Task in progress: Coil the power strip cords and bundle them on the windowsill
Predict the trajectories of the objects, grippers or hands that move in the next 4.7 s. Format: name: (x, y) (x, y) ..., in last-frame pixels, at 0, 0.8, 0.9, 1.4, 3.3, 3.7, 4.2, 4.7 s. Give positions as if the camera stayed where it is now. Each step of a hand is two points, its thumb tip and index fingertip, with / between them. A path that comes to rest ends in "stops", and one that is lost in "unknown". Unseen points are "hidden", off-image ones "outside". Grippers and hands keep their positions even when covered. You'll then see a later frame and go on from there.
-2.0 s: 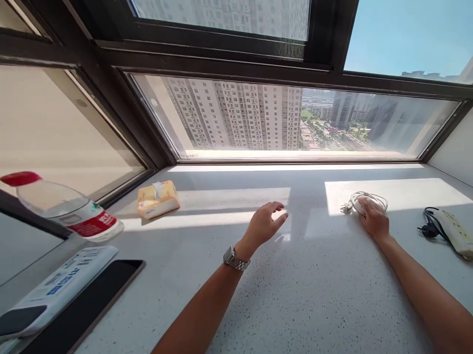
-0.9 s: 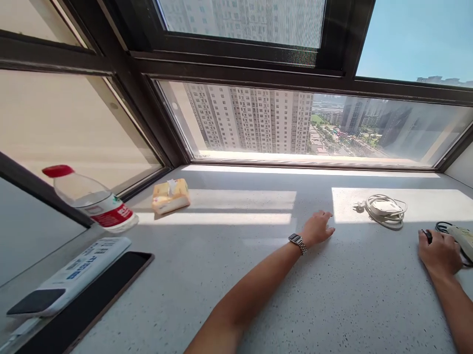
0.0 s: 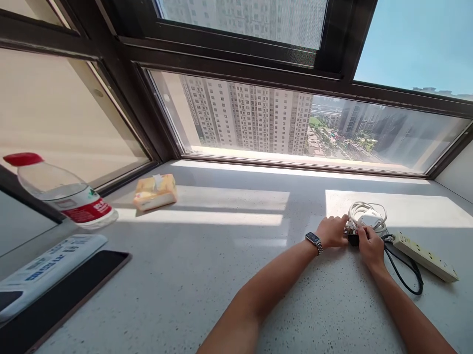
beige power strip with black cord: (421, 257) (430, 256) (444, 258) (365, 224) (322, 211) hidden hidden (423, 273)
white power strip with gray cord: (368, 217) (358, 206) (367, 209) (389, 220) (347, 205) (411, 232) (418, 247) hidden
left hand: (350, 242)/(350, 222) (348, 223)/(345, 220) (344, 207)/(342, 205) (340, 161)/(335, 160) (147, 167)/(123, 171) (197, 163)/(169, 166) (82, 103)/(73, 117) (261, 191)/(282, 207)
right hand: (360, 224)/(359, 233) (361, 215)/(357, 213) (369, 214)/(367, 212) (366, 194)/(378, 165) (399, 201)/(409, 209) (328, 221)/(337, 192) (267, 239)/(276, 244) (270, 222)/(276, 232)

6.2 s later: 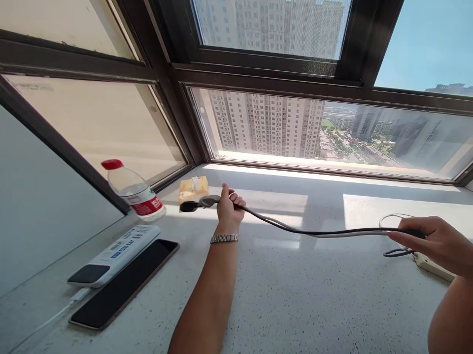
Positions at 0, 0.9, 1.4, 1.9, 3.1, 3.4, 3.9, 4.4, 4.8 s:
beige power strip with black cord: (430, 265) (423, 258) (444, 268) stops
white power strip with gray cord: (392, 221) (463, 243) stops
left hand: (223, 180)/(229, 193) (204, 178)/(215, 189) (283, 175)/(297, 184) (320, 199)/(330, 199) (350, 247)/(348, 239) (336, 215)/(333, 220) (203, 172)/(211, 194) unknown
right hand: (387, 234)/(405, 251) (380, 212)/(385, 224) (322, 235)/(313, 229) (323, 224)/(323, 233) (322, 227)/(336, 216) (322, 224)/(332, 204) (304, 290)/(300, 287) (325, 251)/(327, 261) (332, 270)/(339, 271)

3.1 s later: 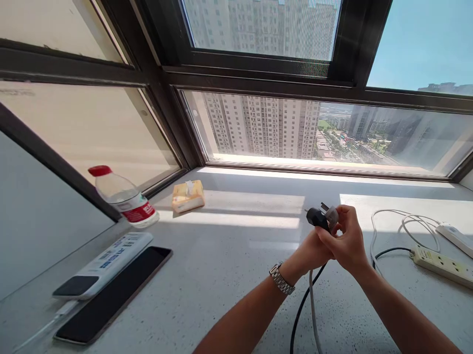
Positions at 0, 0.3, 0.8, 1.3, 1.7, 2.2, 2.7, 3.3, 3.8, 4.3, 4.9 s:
beige power strip with black cord: (442, 266) (444, 265) (442, 266) (440, 266) (442, 265) (448, 268) (445, 268) (420, 280) (346, 269) (377, 299) (323, 300)
white power strip with gray cord: (456, 240) (456, 238) (455, 239) (453, 239) (455, 238) (461, 238) (457, 237) (461, 235) (457, 234) (451, 233) (462, 232)
left hand: (346, 247)/(344, 239) (331, 216)/(329, 221) (190, 178)/(199, 200) unknown
right hand: (318, 229)/(332, 216) (317, 225)/(327, 204) (298, 295)/(296, 292) (322, 253)/(324, 262) (328, 272)/(335, 273) (349, 312)/(356, 276) (397, 254)/(358, 224) (308, 260)/(312, 264) (302, 259)/(312, 264) (318, 263)/(349, 275) (380, 243)/(364, 259)

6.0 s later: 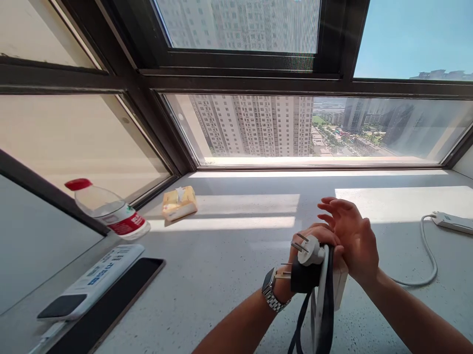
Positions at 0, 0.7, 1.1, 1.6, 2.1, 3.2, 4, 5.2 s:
beige power strip with black cord: (333, 285) (261, 222) (256, 224) (282, 257) (285, 250) (246, 216) (310, 308) (275, 240)
white power strip with gray cord: (454, 223) (432, 226) (399, 224) (377, 221) (377, 221) (370, 215) (331, 293) (309, 237)
left hand: (348, 253)/(339, 253) (217, 178)/(208, 188) (235, 182)/(227, 190) (289, 202)/(283, 203) (280, 195)/(270, 197) (224, 179)/(212, 186) (340, 249)/(327, 233) (268, 203)/(272, 199)
right hand: (366, 217)/(331, 207) (304, 233)/(305, 230) (303, 234)/(309, 238) (295, 251)/(291, 250) (296, 253)/(296, 256) (380, 195)/(376, 210) (334, 225)/(332, 225) (305, 249)/(308, 234)

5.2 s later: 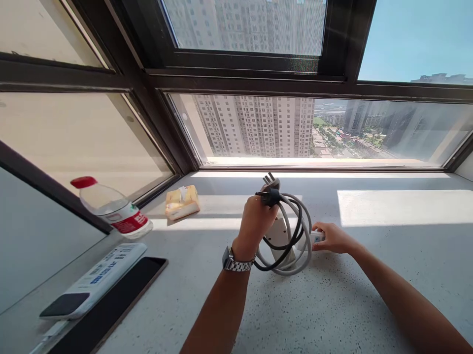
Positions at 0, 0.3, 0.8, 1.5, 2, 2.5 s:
beige power strip with black cord: (279, 241) (280, 247) (280, 250) (281, 230) (281, 225) (251, 203)
white power strip with gray cord: (313, 238) (311, 244) (312, 242) (311, 246) (314, 233) (280, 199)
left hand: (272, 204)/(276, 200) (273, 203)/(273, 203) (279, 216)/(273, 219) (309, 278)/(303, 236) (306, 251)/(310, 231) (276, 207)/(274, 199)
right hand: (308, 250)/(311, 236) (304, 238)/(308, 232) (283, 279)/(286, 235) (324, 259)/(313, 236) (325, 236)/(320, 229) (328, 231)/(322, 229)

